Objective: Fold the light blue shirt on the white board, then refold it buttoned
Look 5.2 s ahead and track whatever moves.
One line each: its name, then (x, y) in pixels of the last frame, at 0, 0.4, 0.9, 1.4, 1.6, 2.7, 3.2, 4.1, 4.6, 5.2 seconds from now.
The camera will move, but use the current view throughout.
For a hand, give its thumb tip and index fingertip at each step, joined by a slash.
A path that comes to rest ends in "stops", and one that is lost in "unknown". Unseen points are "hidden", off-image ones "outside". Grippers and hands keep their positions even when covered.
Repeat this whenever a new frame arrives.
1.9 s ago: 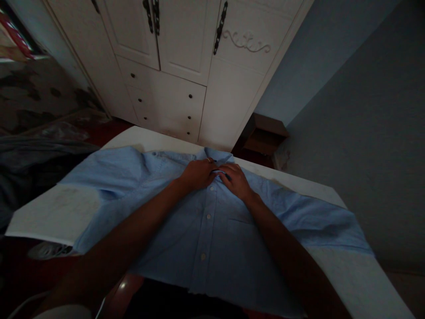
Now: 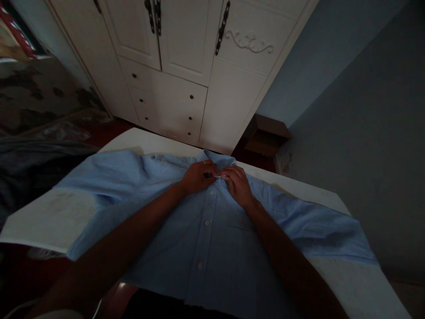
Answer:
right hand: (223, 177)/(218, 175) (222, 177)/(218, 165) (222, 176)/(214, 169) (219, 181)/(215, 183) stops

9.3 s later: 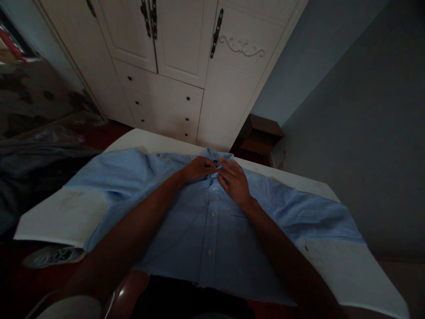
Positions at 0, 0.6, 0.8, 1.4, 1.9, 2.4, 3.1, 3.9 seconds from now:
left hand: (216, 171)/(216, 174) (216, 175)/(217, 175) (214, 176)/(217, 176) (215, 167)/(219, 169) (210, 166)/(216, 164) (203, 163)/(211, 162) (209, 162)/(213, 157) (204, 155)/(203, 147)
right hand: (219, 175)/(214, 174) (217, 176)/(217, 176) (217, 175)/(217, 168) (218, 171)/(218, 172) (222, 168)/(218, 168) (217, 164)/(216, 165) (216, 166)/(216, 161) (231, 162)/(228, 159)

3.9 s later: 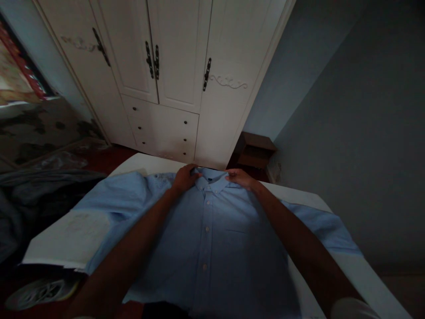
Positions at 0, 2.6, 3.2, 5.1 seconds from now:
right hand: (224, 179)/(222, 176) (284, 192)/(283, 196) unknown

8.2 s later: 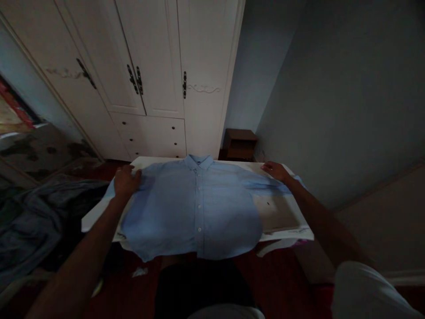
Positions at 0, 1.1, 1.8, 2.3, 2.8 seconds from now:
left hand: (141, 170)/(135, 168) (137, 197)/(140, 192) (110, 176)/(114, 177) unknown
right hand: (260, 167)/(261, 169) (272, 200)/(271, 195) (273, 200)/(271, 195) (273, 199)/(271, 194) (268, 185)/(271, 191)

